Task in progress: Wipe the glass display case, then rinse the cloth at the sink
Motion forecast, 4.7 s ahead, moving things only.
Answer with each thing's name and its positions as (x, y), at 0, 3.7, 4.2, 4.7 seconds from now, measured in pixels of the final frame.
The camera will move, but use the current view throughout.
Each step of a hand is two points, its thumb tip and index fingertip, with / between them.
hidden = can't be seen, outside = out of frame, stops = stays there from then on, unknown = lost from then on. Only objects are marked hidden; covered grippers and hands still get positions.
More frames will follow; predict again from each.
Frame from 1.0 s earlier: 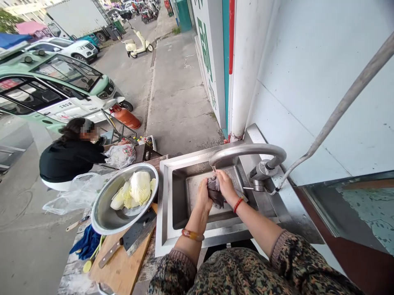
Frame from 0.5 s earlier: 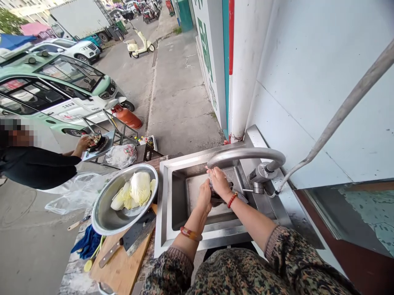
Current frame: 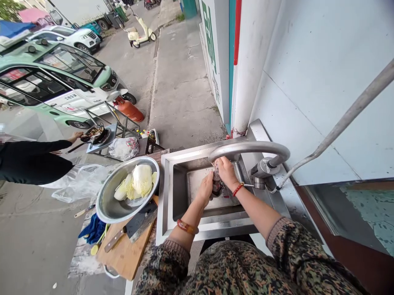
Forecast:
grey cloth: (217, 184) (217, 180) (217, 174) (213, 179)
left hand: (215, 172)/(218, 176) (222, 171)/(221, 172) (214, 166)/(218, 160) (220, 165)/(224, 167)
right hand: (218, 159)/(213, 160) (207, 183)/(211, 180) (209, 179)/(212, 178) (204, 184)/(208, 183)

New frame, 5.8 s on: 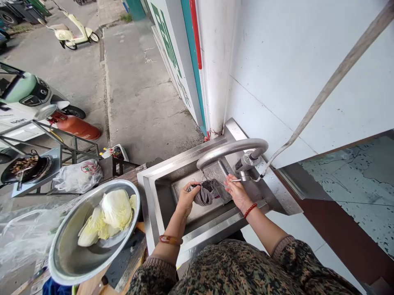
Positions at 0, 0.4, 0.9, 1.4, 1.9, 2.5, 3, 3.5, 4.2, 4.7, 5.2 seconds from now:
left hand: (201, 186)/(199, 185) (203, 188)/(200, 186) (201, 187)/(199, 185) (197, 188)/(195, 186) (195, 189)/(193, 188) (195, 189)/(193, 189) (195, 190)/(192, 189) (195, 189)/(193, 188) (196, 188)/(193, 187) (197, 187)/(194, 186) (201, 187)/(199, 184)
right hand: (227, 182)/(229, 179) (226, 183)/(228, 179) (228, 180)/(230, 179) (230, 178)/(229, 180) (229, 177)/(229, 182) (228, 178)/(229, 182) (229, 179)/(230, 182) (230, 179)/(230, 182) (229, 180)/(231, 182) (230, 177)/(231, 181) (195, 204)/(199, 186)

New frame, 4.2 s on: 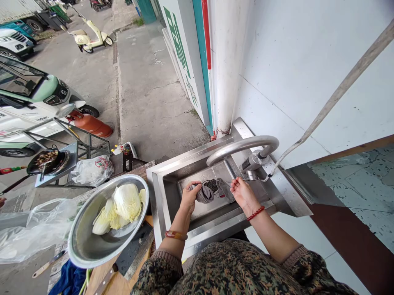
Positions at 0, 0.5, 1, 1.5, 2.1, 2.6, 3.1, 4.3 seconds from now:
grey cloth: (205, 193) (206, 192) (207, 195) (197, 198) (200, 210) (202, 198) (204, 195) (257, 240)
left hand: (202, 184)/(200, 183) (204, 184)/(201, 183) (208, 183)/(206, 180) (176, 186)/(196, 168) (198, 197)/(205, 193) (207, 181)/(210, 182) (202, 184)/(206, 183) (249, 238)/(241, 220)
right hand: (236, 178)/(237, 180) (237, 175)/(237, 179) (202, 199)/(206, 182) (204, 188)/(188, 201) (199, 220)/(188, 214) (195, 210)/(196, 201) unknown

